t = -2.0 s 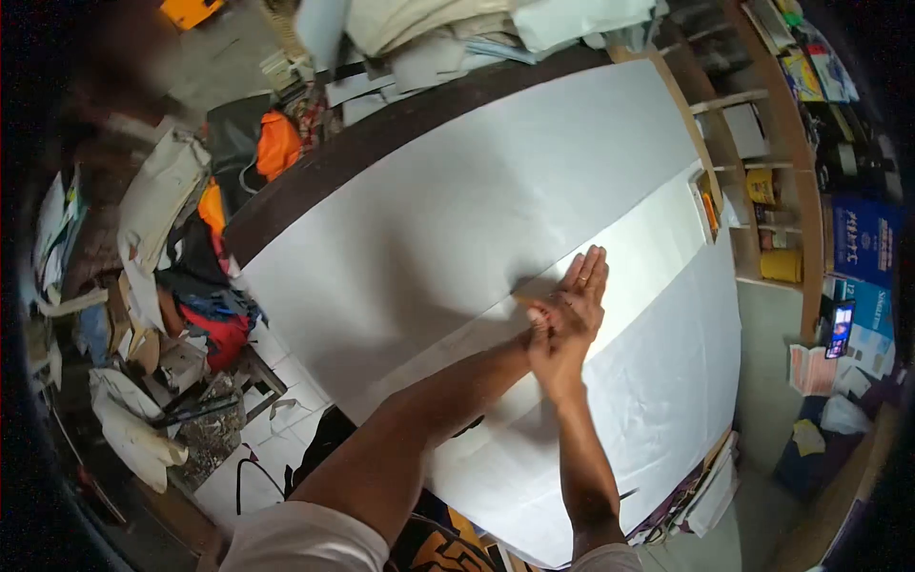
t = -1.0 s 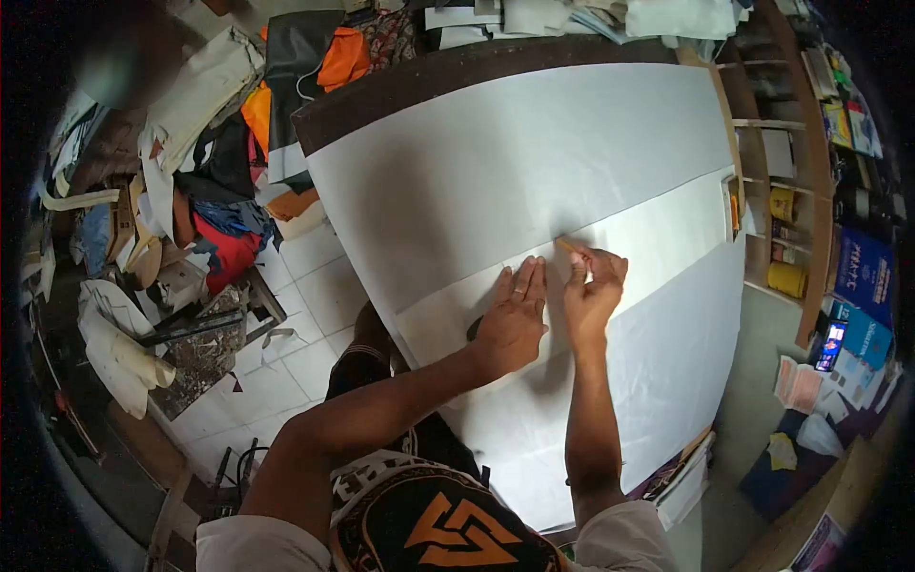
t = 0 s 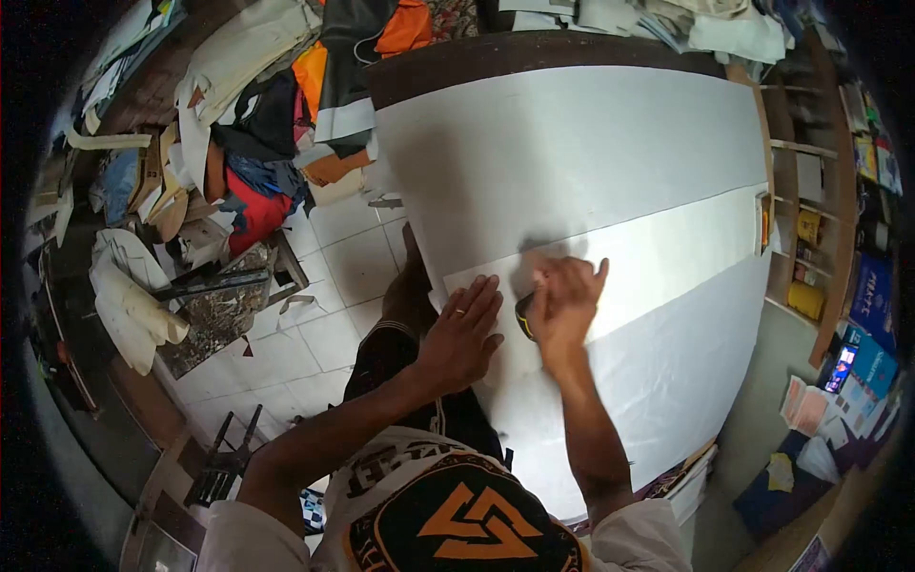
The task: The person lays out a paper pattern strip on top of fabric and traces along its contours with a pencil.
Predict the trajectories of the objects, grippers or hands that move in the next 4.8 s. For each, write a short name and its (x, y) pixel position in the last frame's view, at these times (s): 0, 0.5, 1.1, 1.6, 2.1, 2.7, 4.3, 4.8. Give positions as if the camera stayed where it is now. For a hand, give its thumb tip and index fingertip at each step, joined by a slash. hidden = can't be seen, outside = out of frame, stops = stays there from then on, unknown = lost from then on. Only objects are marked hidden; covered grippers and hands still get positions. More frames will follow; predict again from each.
yellow pencil: (538, 263) (464, 285) (477, 283) (462, 289) (495, 277) hidden hidden hidden
metal and orange staple gun: (763, 223) (763, 223) (763, 223) (763, 223) (763, 223) (763, 223) (766, 214) (743, 189)
left hand: (493, 338)/(496, 294) (485, 347)/(495, 306) (487, 343)/(498, 304) (490, 346)/(496, 314) (487, 339)/(499, 303) (495, 338)/(506, 301) (582, 182)/(589, 137) unknown
right hand: (542, 274)/(536, 264) (481, 305)/(474, 293) (479, 297)/(476, 286) (464, 306)/(460, 290) (510, 285)/(501, 277) (698, 257)/(688, 253) (758, 223)/(771, 224) unknown

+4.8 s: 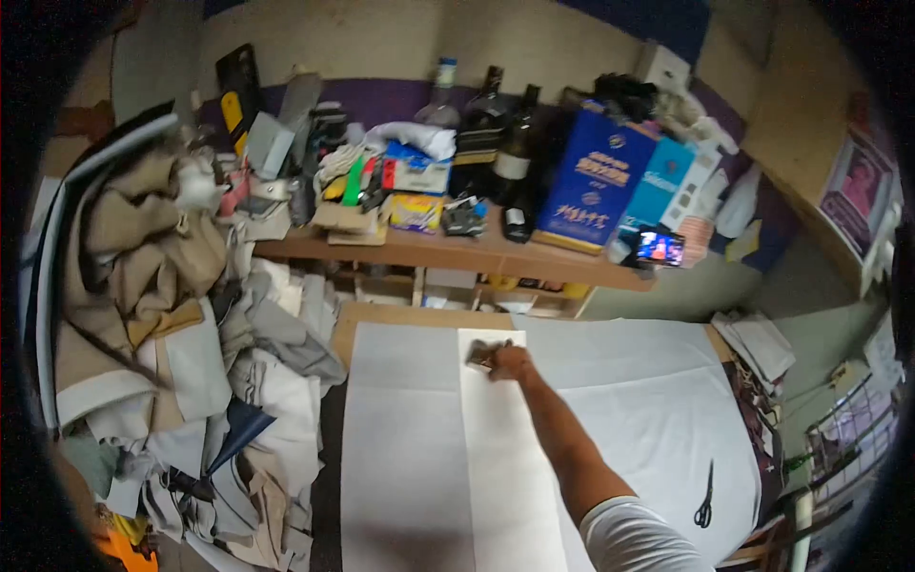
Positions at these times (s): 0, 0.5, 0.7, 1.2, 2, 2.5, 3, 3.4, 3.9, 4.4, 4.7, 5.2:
white paper pattern strip: (508, 465) (508, 465) (508, 465) (488, 507) (585, 536) (635, 511) (640, 496) (638, 531) (629, 548) (619, 519) (617, 501) (600, 490)
metal and orange staple gun: (459, 399) (421, 466) (404, 494) (409, 502) stops

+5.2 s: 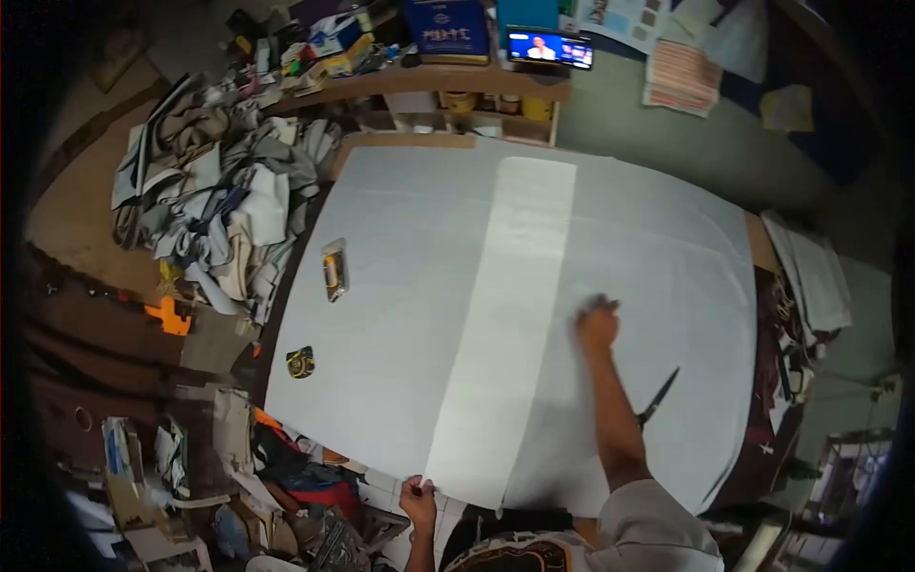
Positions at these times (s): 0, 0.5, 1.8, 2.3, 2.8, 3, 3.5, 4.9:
white paper pattern strip: (509, 322) (506, 308) (506, 282) (502, 302) (502, 313) (508, 301) (503, 290) (509, 266)
left hand: (428, 482)/(420, 480) (429, 481)/(419, 478) (424, 466)/(425, 468) (422, 459)/(424, 468) (422, 464)/(424, 465) (423, 467)/(425, 469) (422, 464)/(424, 468) (506, 355)/(495, 332)
right hand: (578, 314)/(594, 301) (528, 214)/(539, 195) (514, 171)/(515, 157) stops

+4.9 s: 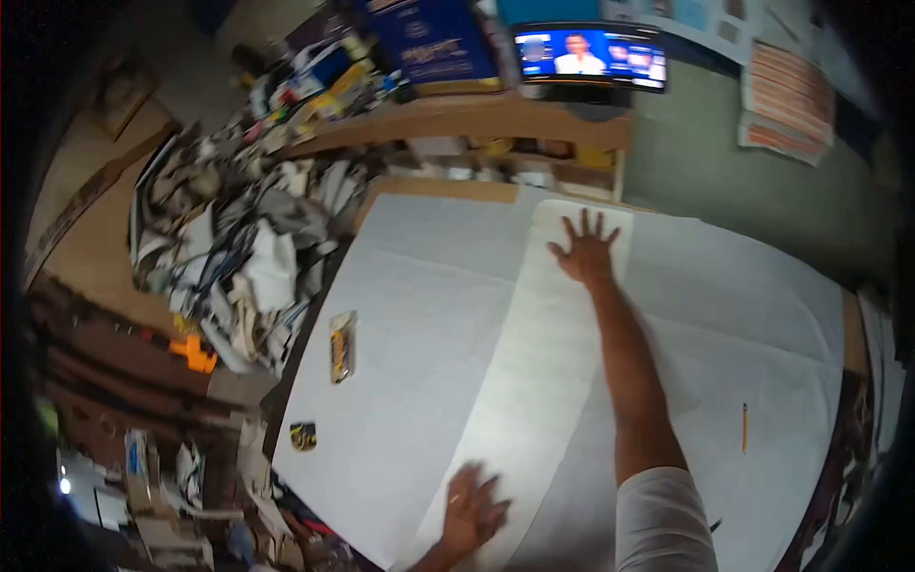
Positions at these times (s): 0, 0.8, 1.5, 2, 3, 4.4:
metal and orange staple gun: (342, 347) (341, 347) (404, 326) (577, 254) (580, 247) (580, 247)
left hand: (502, 503)/(492, 478) (540, 447)/(525, 416) (535, 451)/(523, 421) (536, 448)/(523, 418) (538, 449)/(524, 420) (525, 479)/(516, 443)
right hand: (551, 245)/(567, 217) (356, 353)/(362, 334) (402, 343)/(409, 333) (570, 252)/(597, 237) (654, 77)/(659, 58) outside/(480, 560)

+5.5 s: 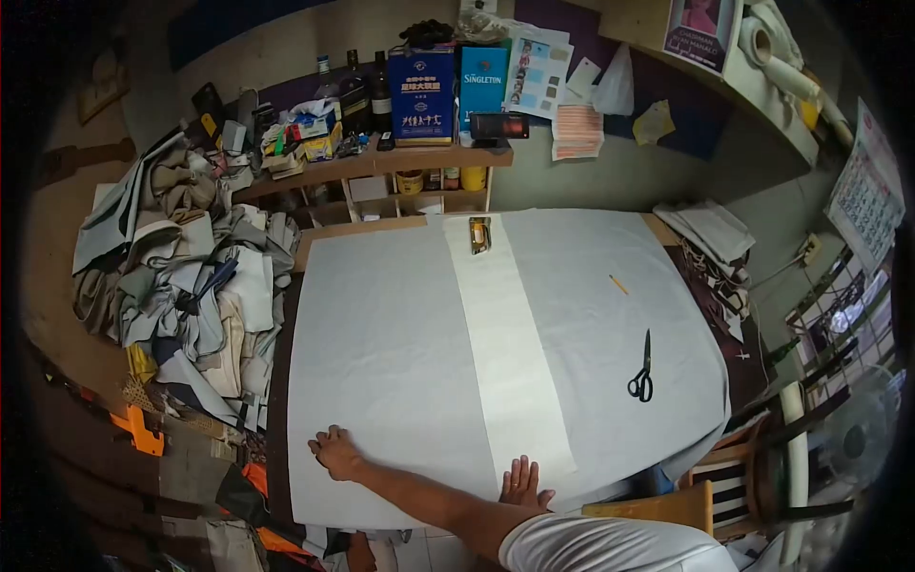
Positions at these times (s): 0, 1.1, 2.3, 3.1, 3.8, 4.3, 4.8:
right hand: (333, 469)/(314, 438) (541, 480)/(534, 441) (570, 468)/(574, 450) (573, 468)/(574, 452) (578, 472)/(574, 459) (578, 474)/(574, 461) (627, 396)/(627, 395)

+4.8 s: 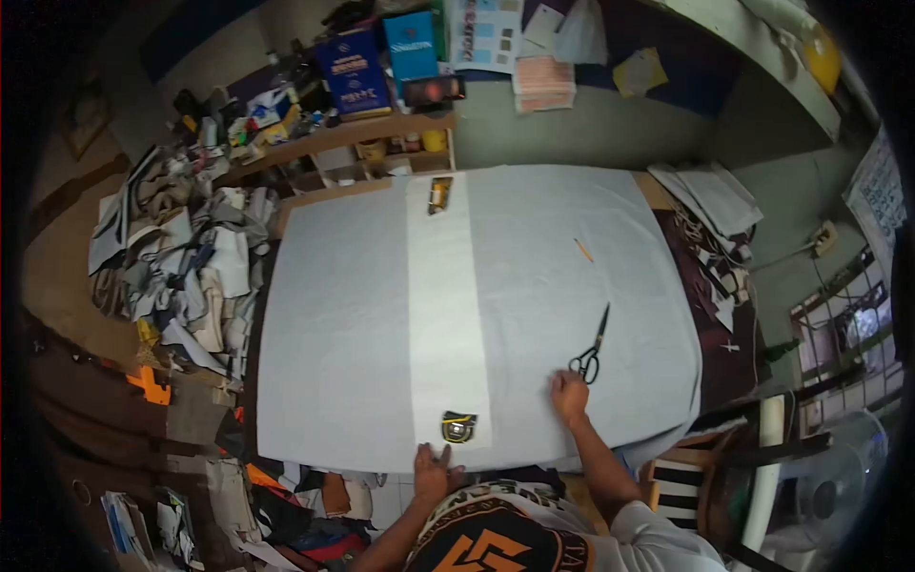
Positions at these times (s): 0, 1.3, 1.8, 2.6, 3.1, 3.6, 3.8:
yellow pencil: (583, 250) (546, 277) (442, 403) (443, 427) (432, 427) (414, 428) (410, 433)
right hand: (556, 377)/(558, 375) (548, 287)/(546, 285) (458, 414)/(439, 399) (438, 436)/(436, 435) (433, 418)/(431, 419) (416, 428)/(416, 424) (411, 432)/(410, 428)

